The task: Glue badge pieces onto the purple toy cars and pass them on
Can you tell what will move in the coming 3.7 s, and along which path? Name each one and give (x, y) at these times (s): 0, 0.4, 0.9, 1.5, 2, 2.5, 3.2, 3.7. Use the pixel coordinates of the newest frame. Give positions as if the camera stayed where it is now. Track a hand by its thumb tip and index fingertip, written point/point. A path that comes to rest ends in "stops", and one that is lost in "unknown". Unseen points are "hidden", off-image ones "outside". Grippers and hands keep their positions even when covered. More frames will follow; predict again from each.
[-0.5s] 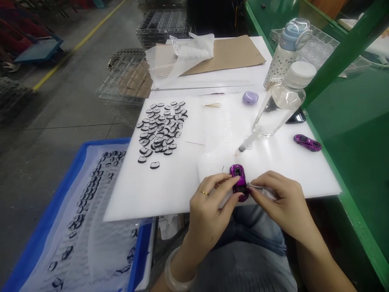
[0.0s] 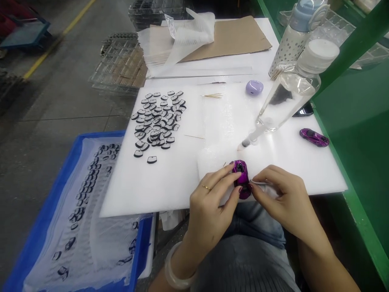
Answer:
purple toy car: (242, 179) (241, 177) (242, 179) outside outside outside outside hidden
purple toy car: hidden hidden outside outside outside (230, 187) (241, 196) (237, 193)
glue syringe: (252, 137) (252, 137) (252, 137) (252, 137) (252, 137) (252, 137) (298, 179) (294, 176)
white wiping cloth: (264, 187) (252, 188) (278, 146) (279, 149) stops
left hand: (235, 184)/(241, 173) (236, 192)/(241, 172) (246, 197)/(243, 182) (227, 192)/(235, 185) (227, 193)/(236, 189) (228, 198)/(234, 189) (243, 201)/(246, 179) (244, 200)/(244, 178)
right hand: (253, 183)/(253, 188) (246, 193)/(241, 189) (293, 144)/(287, 137) (370, 192)/(378, 182) outside (252, 162)/(257, 148) (353, 188)/(285, 195) (366, 149)/(297, 192)

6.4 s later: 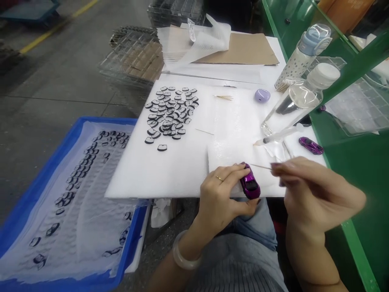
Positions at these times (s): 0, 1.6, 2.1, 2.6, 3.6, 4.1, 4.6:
purple toy car: (249, 182) (244, 174) stops
white wiping cloth: (280, 151) hidden hidden (329, 185) (250, 202) (272, 178) (265, 180)
thin pick: (261, 167) (231, 153) stops
small black-rimmed badge piece: hidden hidden (94, 223) (114, 209) (233, 201) (242, 186) (248, 182)
left hand: (253, 192)/(251, 173) (130, 211)/(126, 214) (97, 213)/(96, 220) (110, 209)/(118, 201) (243, 201)/(245, 190) (243, 190)/(245, 181) (246, 183)/(251, 172)

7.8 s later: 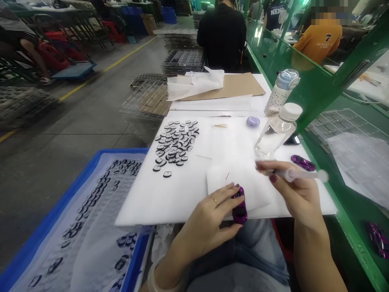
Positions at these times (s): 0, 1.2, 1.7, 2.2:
glue syringe: (292, 174) (282, 191) (287, 215) (285, 221)
right hand: (269, 175)/(262, 169) (311, 183)/(282, 203) (324, 220)/(286, 226) (318, 226)/(283, 233)

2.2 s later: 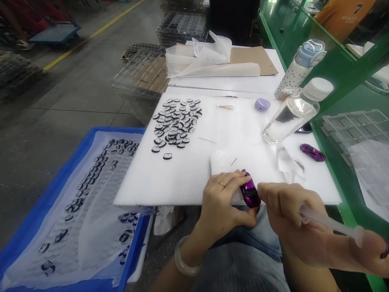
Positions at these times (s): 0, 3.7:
purple toy car: (250, 190) (244, 179)
white foam liner sheet: (88, 209) (99, 201)
left hand: (249, 204)/(252, 180) (130, 262)/(127, 262)

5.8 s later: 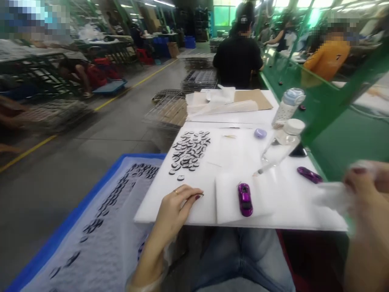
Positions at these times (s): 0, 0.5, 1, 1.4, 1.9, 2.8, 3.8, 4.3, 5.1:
purple toy car: (245, 199) (245, 199) (245, 199) (245, 199) (245, 199) (245, 199) (247, 198) (248, 196) (356, 204)
white wiping cloth: hidden (299, 130) (305, 135) (311, 139) (271, 199) (270, 204) (263, 204) (288, 195) (300, 192)
clear bottle with white cap: (282, 144) (286, 143) (288, 145) (290, 147) (288, 144) stops
small black-rimmed badge piece: (201, 195) (211, 196) (213, 195) (213, 198) (246, 205) (244, 209) (247, 205) hidden hidden
left hand: (197, 193)/(205, 194) (210, 199)/(207, 199) (212, 196)/(212, 196) (215, 200)/(214, 193) (236, 199)/(244, 197) (245, 212)/(245, 203) (245, 208)/(249, 196) (250, 213)/(250, 200) unknown

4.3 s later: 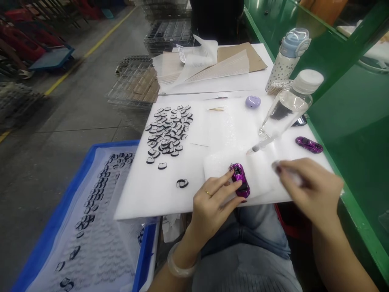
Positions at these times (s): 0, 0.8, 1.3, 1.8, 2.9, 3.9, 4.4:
purple toy car: (240, 180) (353, 168) outside stops
purple toy car: hidden hidden (282, 163) (243, 190) (248, 188) stops
glue syringe: (263, 144) (263, 144) (263, 144) (266, 150) (302, 173) (316, 204) (310, 209)
white wiping cloth: (287, 172) (301, 167) stops
right hand: (278, 167)/(275, 164) (351, 162)/(355, 163) (285, 167)/(285, 151) (254, 151)/(251, 155) (350, 156)/(299, 189) (371, 214)/(304, 212) (348, 219)/(295, 214)

